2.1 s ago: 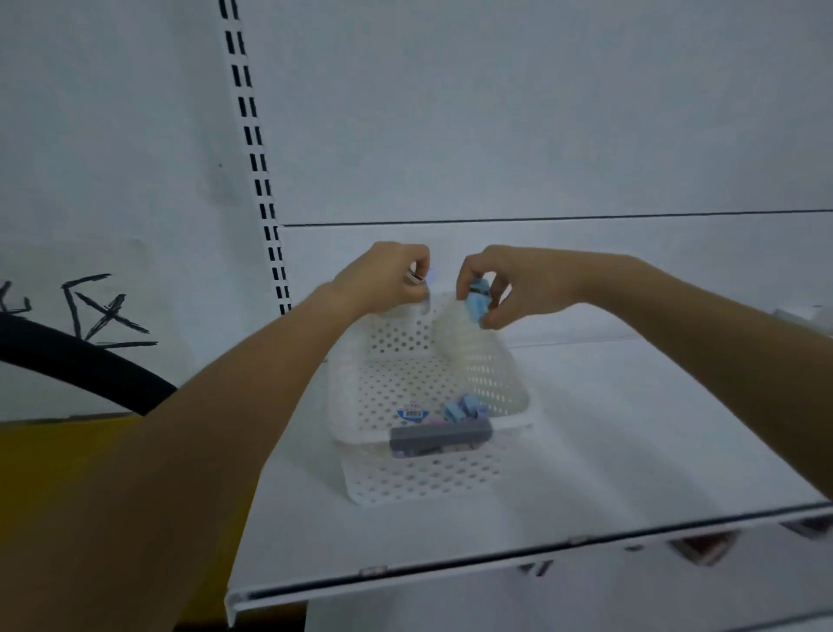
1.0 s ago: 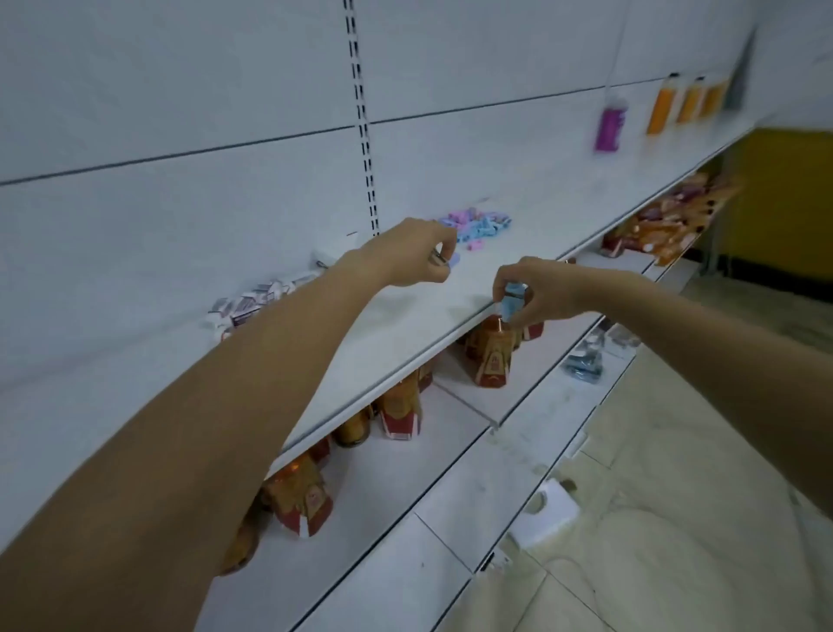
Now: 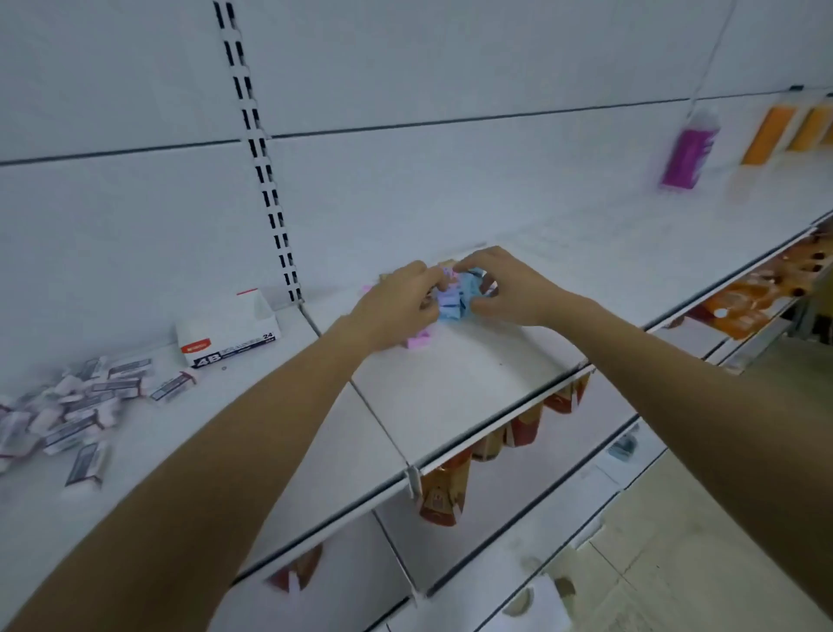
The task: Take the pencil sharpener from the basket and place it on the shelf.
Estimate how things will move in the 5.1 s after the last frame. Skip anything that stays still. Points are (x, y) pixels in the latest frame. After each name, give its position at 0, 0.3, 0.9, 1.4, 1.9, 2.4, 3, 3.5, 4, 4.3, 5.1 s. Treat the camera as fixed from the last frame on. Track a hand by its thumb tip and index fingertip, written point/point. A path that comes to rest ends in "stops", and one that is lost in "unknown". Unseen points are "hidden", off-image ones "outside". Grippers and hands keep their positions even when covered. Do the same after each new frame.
bunch of blue pencil sharpeners: (470, 285) (448, 295) (448, 295) hidden hidden hidden hidden hidden hidden hidden hidden
left hand: (432, 302)/(440, 290) (430, 306)/(425, 284) (407, 278)/(394, 258) (330, 262)/(314, 235) outside unknown
right hand: (468, 307)/(456, 276) (456, 287)/(438, 270) (438, 310)/(425, 275) (410, 326)/(382, 280) outside unknown

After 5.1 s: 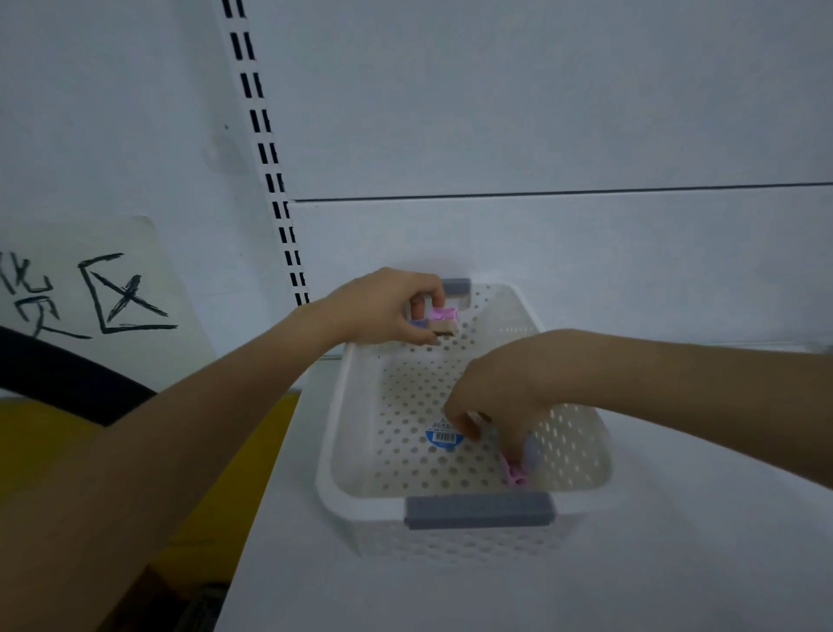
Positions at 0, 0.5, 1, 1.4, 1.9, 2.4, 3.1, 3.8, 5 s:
bunch of pink, tan and purple pencil sharpeners: (440, 319) (440, 316) (441, 314) (438, 317) (436, 318) (431, 321) (439, 432) (455, 439) (406, 308)
bunch of blue and lilac pencil sharpeners: (527, 450) (500, 458) (485, 420) (483, 424) (466, 416) (461, 387) (474, 342) (471, 342) (457, 355)
pink pencil sharpener: (514, 472) (436, 434) (436, 434) (436, 434) (436, 434) (436, 434) (468, 435) (467, 431) (401, 287)
left hand: (442, 339)/(444, 311) (443, 336)/(441, 306) (441, 335)/(440, 306) (441, 337)/(440, 307) (441, 338)/(438, 310) (431, 338)/(431, 312) (428, 452)/(453, 425) (454, 470)/(469, 446) (401, 328)/(417, 311)
right hand: (501, 461)/(468, 433) (497, 453)/(428, 387) (484, 415)/(453, 387) (498, 453)/(456, 384) (481, 416)/(443, 387) (479, 412)/(443, 376) (485, 366)/(451, 330) (481, 365)/(449, 331) (467, 370)/(446, 352)

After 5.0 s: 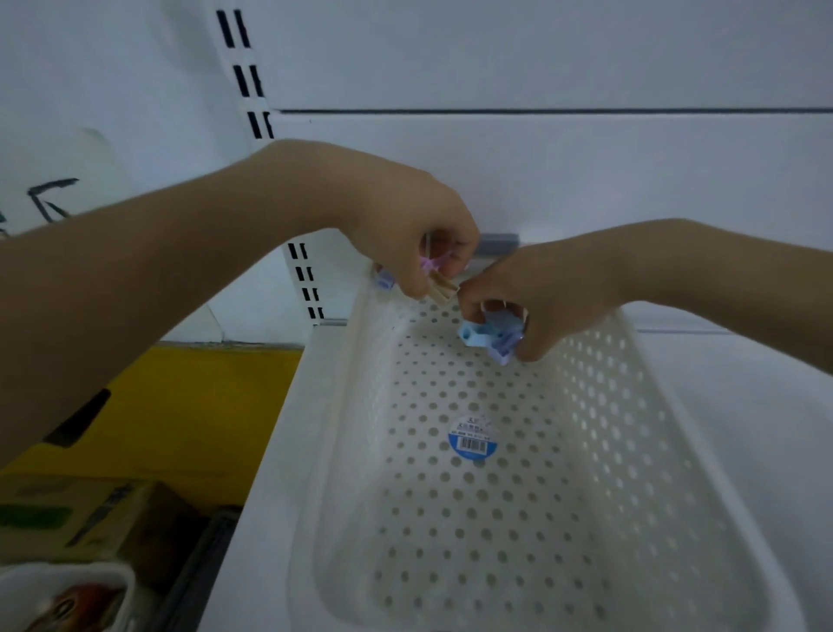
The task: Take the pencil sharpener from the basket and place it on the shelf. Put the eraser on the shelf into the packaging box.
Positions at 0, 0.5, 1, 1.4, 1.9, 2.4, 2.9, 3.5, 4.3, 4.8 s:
bunch of pink, tan and purple pencil sharpeners: (432, 274) (456, 228) outside outside outside outside hidden hidden hidden hidden
bunch of blue and lilac pencil sharpeners: (493, 334) (682, 330) outside hidden outside outside outside hidden hidden hidden
pink pencil sharpener: (433, 262) (446, 223) outside hidden outside outside hidden hidden hidden hidden
left hand: (424, 298)/(447, 279) (454, 256)/(473, 234) outside outside outside outside outside outside outside outside

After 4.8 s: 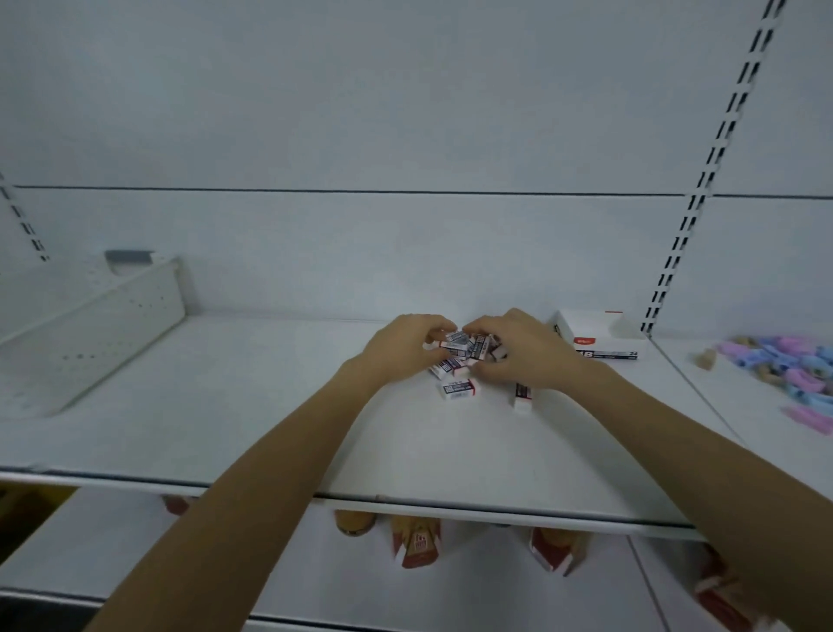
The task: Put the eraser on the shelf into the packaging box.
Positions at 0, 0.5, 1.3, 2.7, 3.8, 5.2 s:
white eraser in printed sleeve: (453, 343) (497, 296) (597, 306) (590, 322) (577, 324) (577, 324)
white eraser in printed sleeve: (483, 347) (571, 287) (628, 304) (604, 324) hidden (608, 323)
white eraser in printed sleeve: hidden hidden hidden hidden (545, 320) (583, 330)
left hand: (445, 349)/(454, 327) (506, 297)/(506, 289) (596, 307)/(597, 303) (610, 317)/(585, 336) (558, 320)/(551, 317) (608, 327)/(571, 339)
right hand: (468, 357)/(459, 323) (552, 295)/(548, 284) (629, 311)/(618, 303) (619, 317)/(598, 330) (612, 319)/(596, 315) (622, 323)/(616, 345)

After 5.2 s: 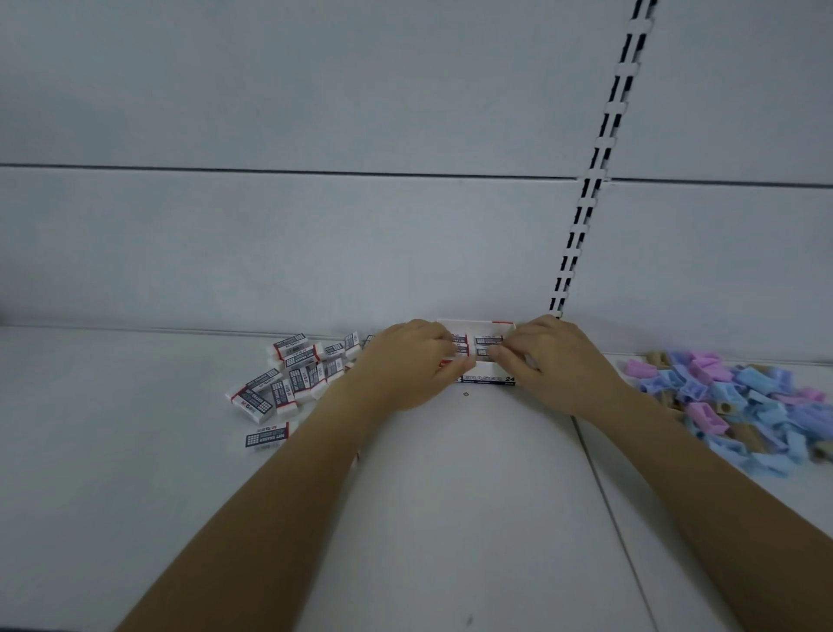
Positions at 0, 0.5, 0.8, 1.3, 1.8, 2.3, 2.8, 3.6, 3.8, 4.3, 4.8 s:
white eraser in printed sleeve: hidden hidden hidden (339, 357) (340, 348) (452, 339) (459, 349) stops
white eraser in printed sleeve: hidden hidden (356, 400) (356, 400) (372, 384) (514, 318) (518, 323) (508, 351) (500, 351) (495, 354) (486, 352)
left hand: (472, 352)/(455, 356) (463, 325)/(453, 314) (374, 338)/(384, 335) (332, 368)/(357, 354) (362, 330)/(348, 333) (469, 337)/(459, 323) (472, 339)/(458, 354) (473, 361)/(457, 365) (471, 352)/(441, 371) (471, 363)/(454, 364) (471, 363)/(461, 366)
right hand: (495, 344)/(506, 364) (494, 335)/(487, 336) (445, 367)/(429, 352) (382, 419)/(369, 401) (403, 380)/(381, 375) (516, 318)/(522, 287) (520, 320)/(511, 293) (507, 352)/(498, 345) (506, 350)/(498, 344) (502, 350)/(498, 346) (489, 377)/(486, 362)

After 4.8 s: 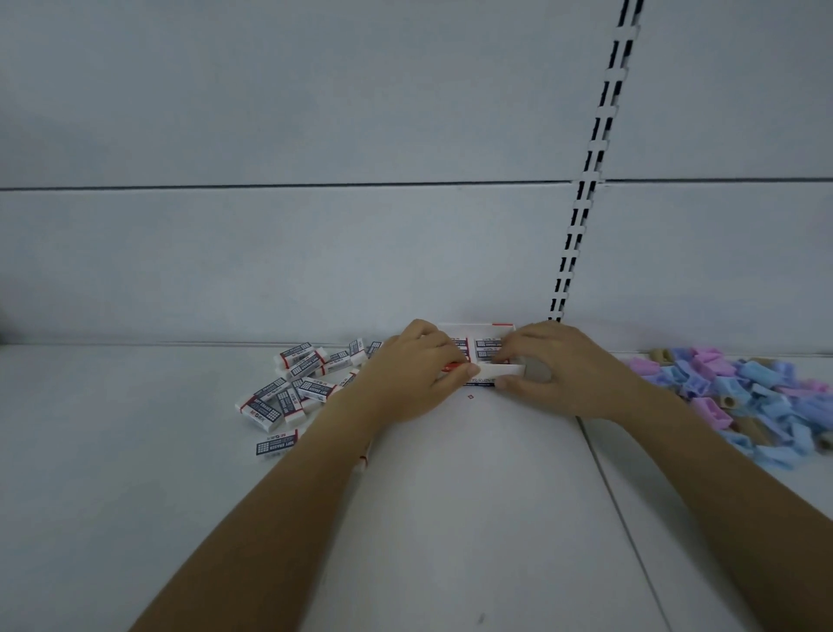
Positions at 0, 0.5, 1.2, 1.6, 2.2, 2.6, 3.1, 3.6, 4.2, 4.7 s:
white eraser in printed sleeve: hidden hidden (361, 355) (364, 360) (464, 350) (468, 346) (455, 329) (450, 349) (455, 354) (459, 352)
white eraser in printed sleeve: hidden hidden (385, 401) (486, 347) (487, 354) (490, 356) (476, 345) (489, 342) (488, 351) (486, 352)
left hand: (475, 365)/(465, 369) (465, 337)/(454, 351) (362, 358)/(370, 341) (354, 343)/(363, 336) (448, 340)/(469, 336) (453, 345)/(466, 339) (465, 326)/(465, 309) (481, 347)/(477, 343) (466, 351)/(443, 375) (467, 360)/(456, 366)
right hand: (493, 379)/(490, 364) (480, 381)/(488, 355) (387, 409)/(386, 400) (481, 353)/(473, 334) (501, 352)/(496, 360) (485, 368)/(486, 354) (480, 348)/(470, 338) (483, 344)/(478, 343) (481, 371)/(479, 346) (476, 381)/(490, 372)

